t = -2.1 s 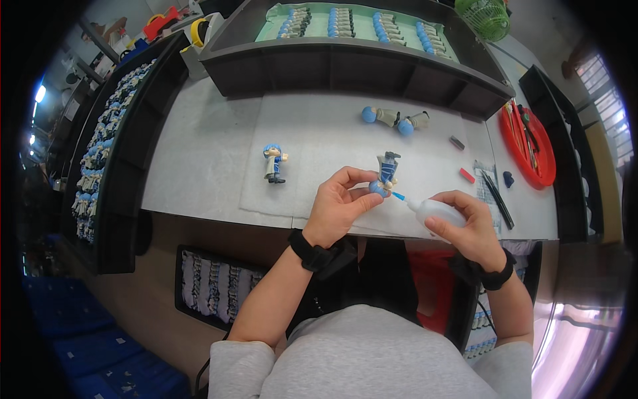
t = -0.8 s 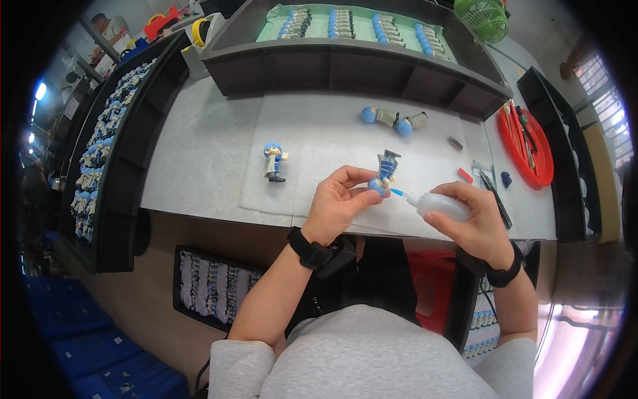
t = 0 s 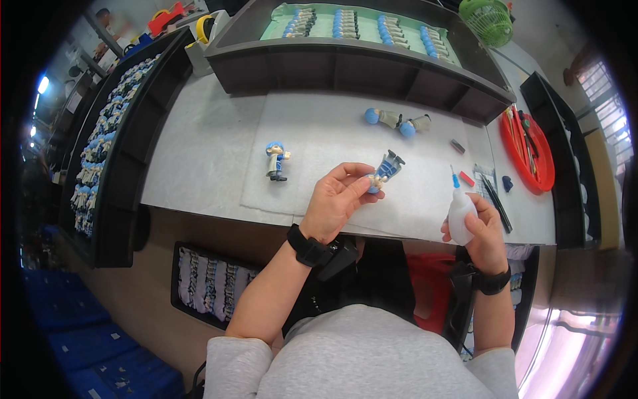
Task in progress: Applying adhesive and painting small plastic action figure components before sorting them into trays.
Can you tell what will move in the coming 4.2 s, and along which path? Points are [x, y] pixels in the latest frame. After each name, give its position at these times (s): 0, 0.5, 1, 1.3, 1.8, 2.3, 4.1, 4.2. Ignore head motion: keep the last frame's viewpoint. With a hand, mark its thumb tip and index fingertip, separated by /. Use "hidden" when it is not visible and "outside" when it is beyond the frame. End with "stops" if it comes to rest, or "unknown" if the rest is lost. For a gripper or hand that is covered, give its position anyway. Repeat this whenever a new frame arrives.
blue-haired figurine: [385, 172] [365, 179] [362, 189] [355, 200] [385, 185] [391, 189] [379, 191] [378, 190]
white glue bottle with blue tip: [461, 213] [550, 186] [553, 152] [535, 148] [546, 146] stops
left hand: [366, 181]/[373, 170] [353, 186]/[352, 164] [350, 194]/[345, 171] [345, 203]/[338, 180] [366, 193]/[365, 169] [367, 183]/[374, 174] [362, 202]/[369, 182] [362, 202]/[368, 182]
right hand: [470, 215]/[455, 199] [559, 185]/[554, 171] [554, 148]/[558, 152] [538, 146]/[541, 150] [503, 161]/[501, 141] [402, 201]/[408, 173] [432, 200]/[435, 162] [453, 182]/[454, 153]

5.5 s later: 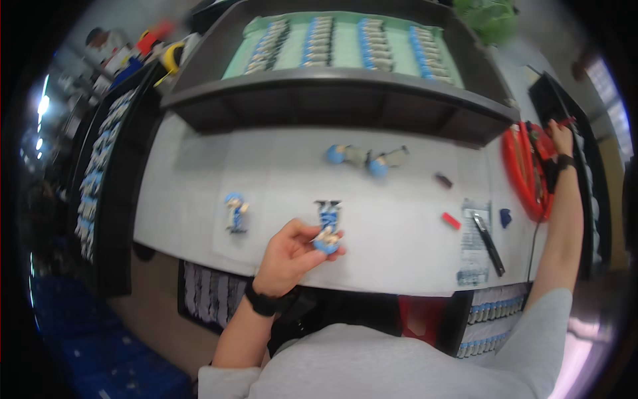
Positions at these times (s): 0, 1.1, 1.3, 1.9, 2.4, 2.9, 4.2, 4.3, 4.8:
blue-haired figurine: [328, 226] [339, 223] [338, 221] [341, 223] [348, 234] [350, 251] [339, 262] stops
red-handled paintbrush: [560, 124] [368, 306] [382, 312] [382, 313] [419, 305] [417, 300] [401, 248] [407, 244] [428, 267]
left hand: [323, 254]/[318, 234] [339, 249]/[332, 232] [339, 249]/[333, 232] [340, 249]/[335, 232] [330, 243]/[339, 225] [325, 236]/[346, 226] [325, 240]/[344, 236] stops
right hand: [555, 120]/[555, 129] [353, 295]/[348, 290] [359, 302]/[358, 297] [361, 300]/[358, 298] [397, 295]/[398, 291] [397, 290]/[392, 284] [400, 234]/[387, 244] [405, 233]/[393, 244] [434, 256]/[413, 261]

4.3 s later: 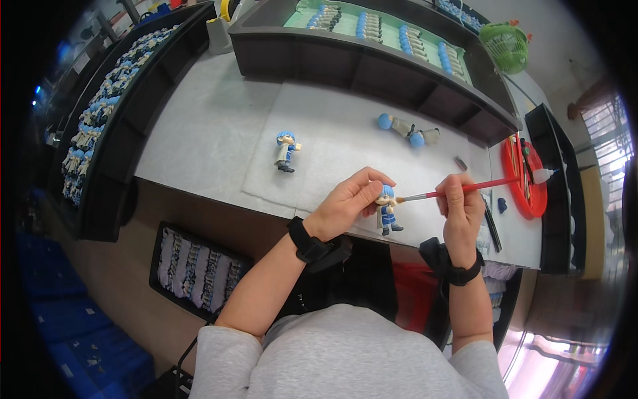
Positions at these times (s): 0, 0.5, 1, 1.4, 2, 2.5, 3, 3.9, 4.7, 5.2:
blue-haired figurine: [388, 209] [388, 209] [386, 210] [384, 210] [370, 214] [385, 205] [386, 204] [409, 203] [453, 282] hidden
red-handled paintbrush: [458, 190] [475, 206] [493, 217] [524, 220] [539, 156] hidden hidden hidden hidden hidden
left hand: [380, 185]/[393, 187] [380, 186]/[395, 188] [380, 186]/[394, 188] [382, 183]/[394, 189] [360, 188]/[370, 190] [373, 178]/[384, 180] [376, 179]/[386, 181] [353, 185]/[356, 160] [333, 171]/[340, 155] [349, 181]/[356, 166]
right hand: [459, 178]/[444, 191] [482, 195]/[462, 203] [494, 208]/[479, 209] [519, 211]/[523, 199] [537, 156]/[539, 151] [529, 140]/[530, 136] [391, 227]/[396, 197] [420, 219]/[421, 203] [450, 285]/[454, 282] [454, 281]/[457, 278]

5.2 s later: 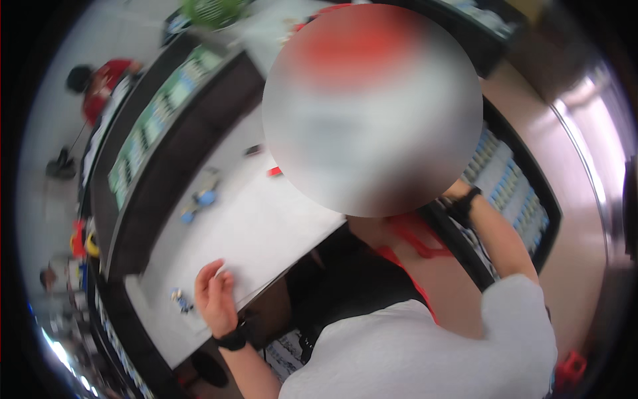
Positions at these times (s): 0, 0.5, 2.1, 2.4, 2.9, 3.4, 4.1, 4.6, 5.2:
blue-haired figurine: [189, 210] [193, 210] hidden hidden [178, 303] [178, 303] [178, 303] [187, 294] [149, 319]
blue-haired figurine: [209, 188] [209, 188] [208, 191] [224, 183] [233, 266] [234, 267] [206, 280] [213, 273] [217, 253]
left hand: [213, 280]/[208, 264] [192, 218]/[183, 213] [203, 281]/[188, 270] [200, 283]/[179, 270] [217, 271]/[218, 253] [217, 272]/[218, 255] [200, 276]/[181, 263] [210, 269]/[194, 258] [236, 260]/[214, 247]
right hand: [424, 186]/[426, 178] [374, 230]/[371, 218] [221, 191]/[202, 190] [231, 176]/[220, 176] [250, 290]/[236, 269] [249, 286]/[242, 270] [225, 279]/[225, 265] [234, 283]/[226, 268] [263, 229]/[258, 223]

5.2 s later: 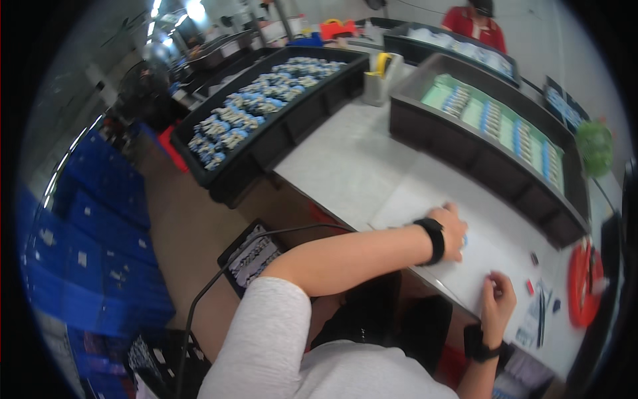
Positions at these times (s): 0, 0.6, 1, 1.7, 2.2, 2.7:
blue-haired figurine: [418, 185] [370, 126] hidden hidden hidden hidden
blue-haired figurine: [464, 242] [390, 177] [189, 112] [208, 129] [197, 128] [192, 139]
left hand: [455, 258]/[454, 230] [381, 191]/[392, 168] [188, 122]/[195, 106] [207, 138]/[215, 127] [192, 132]/[199, 126] [189, 145]/[189, 140]

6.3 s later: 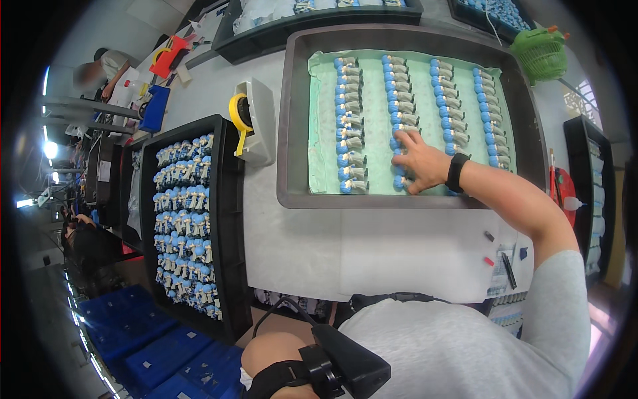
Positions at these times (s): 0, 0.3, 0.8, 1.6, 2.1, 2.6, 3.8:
bunch of blue-haired figurines: [404, 163] [401, 163] [402, 162] [418, 243] stops
bunch of blue-haired figurines: [352, 167] [352, 167] [352, 167] [352, 169] [349, 161] [346, 162] [386, 236]
bunch of blue-haired figurines: [402, 108] [402, 108] [402, 108] [402, 108] [402, 108] [394, 117] [469, 225]
right hand: [413, 188]/[396, 163] [411, 188]/[395, 164] [409, 183]/[396, 162] [424, 262]/[416, 251] [429, 159]/[421, 137] [404, 137]/[382, 111] [474, 251]/[470, 234]

